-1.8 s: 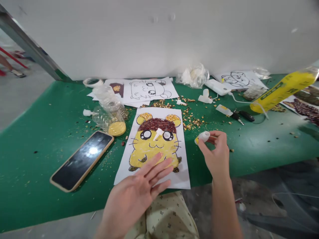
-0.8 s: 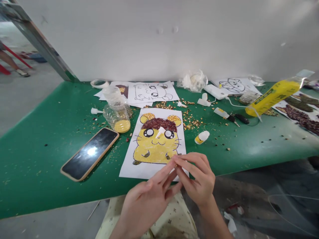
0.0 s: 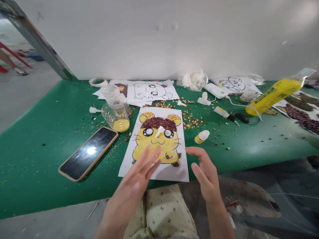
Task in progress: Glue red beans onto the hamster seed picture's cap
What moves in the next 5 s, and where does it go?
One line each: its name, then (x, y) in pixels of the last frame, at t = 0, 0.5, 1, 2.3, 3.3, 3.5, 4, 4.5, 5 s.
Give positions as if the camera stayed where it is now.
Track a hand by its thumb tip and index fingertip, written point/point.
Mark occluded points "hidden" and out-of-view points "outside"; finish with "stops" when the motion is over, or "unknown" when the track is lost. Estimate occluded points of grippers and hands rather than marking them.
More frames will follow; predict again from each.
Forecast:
left hand: (142, 178)/(151, 150) (153, 173)/(152, 153) (152, 173)/(150, 153) (151, 171)/(149, 154) (141, 173)/(160, 164) (144, 175)/(162, 166) (153, 194)/(162, 168) (146, 188)/(143, 159) (153, 178)/(154, 156)
right hand: (190, 163)/(184, 153) (178, 154)/(176, 143) (174, 157)/(174, 143) (179, 155)/(177, 140) (163, 170)/(165, 147) (161, 168)/(164, 149) (164, 165)/(164, 164) unknown

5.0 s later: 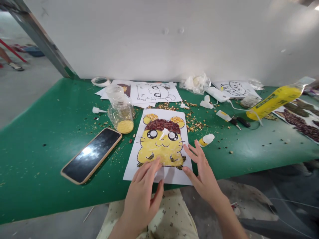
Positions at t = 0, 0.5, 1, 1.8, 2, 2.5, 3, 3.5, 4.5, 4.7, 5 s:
left hand: (159, 181)/(161, 159) (159, 180)/(161, 158) (159, 180)/(161, 158) (160, 178)/(164, 160) (160, 178)/(164, 160) (155, 182)/(155, 179) (131, 176)/(139, 170) (113, 165)/(120, 166) (120, 136)/(96, 114) (128, 126)/(100, 102) (129, 131)/(105, 105)
right hand: (184, 166)/(193, 143) (177, 168)/(184, 142) (188, 161)/(198, 138) (180, 170)/(187, 145) (187, 167)/(195, 143) (188, 181)/(185, 169) (163, 183)/(156, 174) (180, 168)/(183, 170) (188, 175)/(181, 166) (186, 173)/(180, 166) (146, 142)/(135, 141)

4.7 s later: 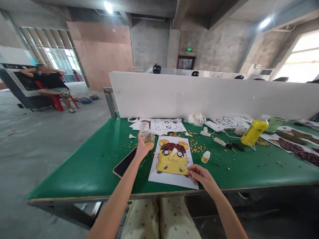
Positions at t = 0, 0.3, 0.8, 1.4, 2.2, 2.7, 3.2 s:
clear plastic container of yellow millet: (149, 139) (152, 142) (154, 143) (162, 145) (157, 143) stops
left hand: (154, 143)/(141, 130) (155, 146)/(147, 130) (151, 146)/(153, 134) (162, 151)/(158, 134) (161, 148)/(155, 132) stops
right hand: (190, 169)/(187, 169) (167, 146)/(161, 147) (157, 145)/(156, 148) (177, 146)/(177, 150) (188, 162)/(186, 162) (187, 160)/(186, 161) (190, 160)/(189, 160)

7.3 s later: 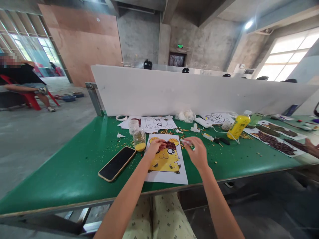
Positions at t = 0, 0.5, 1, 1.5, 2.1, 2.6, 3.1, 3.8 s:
yellow hamster seed picture: (165, 158) (165, 158) (165, 158) (164, 155) (160, 159) (166, 151) (176, 129) (174, 120)
right hand: (184, 143)/(182, 141) (196, 154)/(191, 151) (179, 150)/(177, 146) (174, 139)/(171, 138) (179, 154)/(179, 153) (175, 133)/(174, 131) (180, 107)/(178, 105) (182, 102)/(181, 98)

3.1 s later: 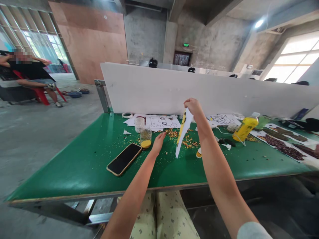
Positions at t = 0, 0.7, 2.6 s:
yellow hamster seed picture: (184, 128) (183, 119) (173, 122)
right hand: (188, 107)/(185, 104) (190, 102)/(190, 97) (189, 129)/(190, 126)

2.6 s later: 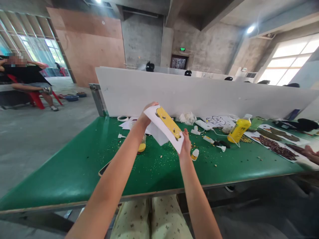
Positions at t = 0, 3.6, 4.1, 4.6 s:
right hand: (183, 132)/(184, 129) (157, 134)/(161, 129) (161, 131)/(159, 130) (165, 138)/(162, 140)

